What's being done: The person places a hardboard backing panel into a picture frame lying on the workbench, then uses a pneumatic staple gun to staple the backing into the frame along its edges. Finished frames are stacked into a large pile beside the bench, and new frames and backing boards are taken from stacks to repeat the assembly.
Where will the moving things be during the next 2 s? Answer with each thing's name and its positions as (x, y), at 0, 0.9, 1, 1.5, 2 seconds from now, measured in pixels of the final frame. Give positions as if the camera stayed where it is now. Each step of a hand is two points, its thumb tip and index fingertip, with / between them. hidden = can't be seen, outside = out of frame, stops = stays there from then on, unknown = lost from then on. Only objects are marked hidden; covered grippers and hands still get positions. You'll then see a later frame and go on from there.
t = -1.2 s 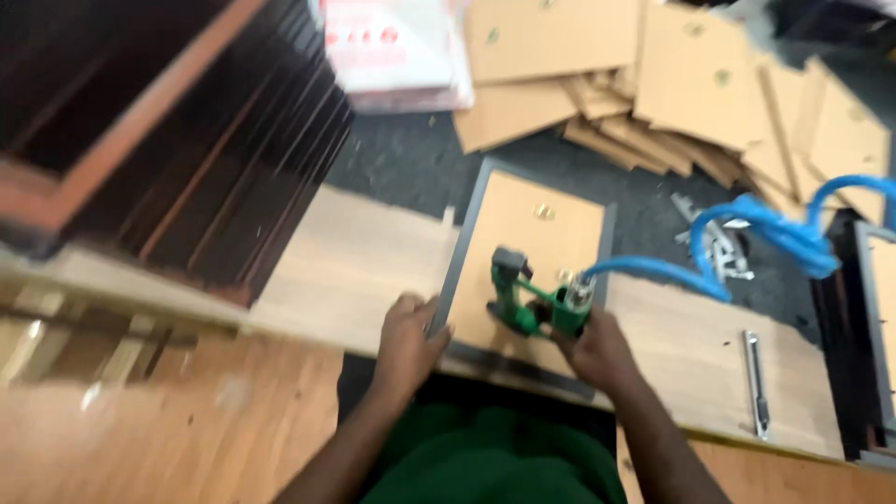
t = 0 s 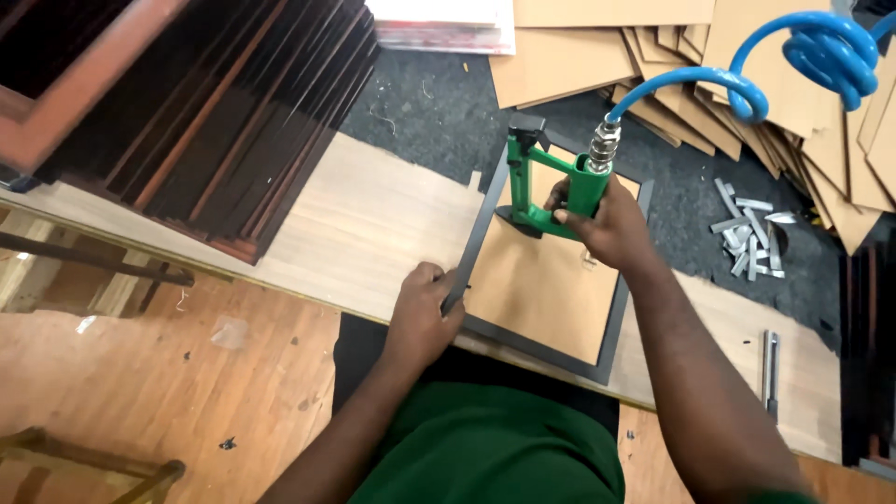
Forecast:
green pneumatic staple gun: (552, 182) (683, 242) (702, 297) (706, 334) (663, 312)
dark gray picture frame with hardboard backing: (546, 259) (551, 261) (550, 263) (539, 252) (579, 296)
left hand: (460, 304)/(461, 278) (461, 288)/(458, 256) (472, 264)/(466, 235) (498, 193)/(482, 209) (537, 352)/(541, 371)
right hand: (559, 220)/(568, 187) (668, 267)/(706, 242) (683, 316)/(720, 294) (691, 356)/(722, 336) (663, 342)/(691, 311)

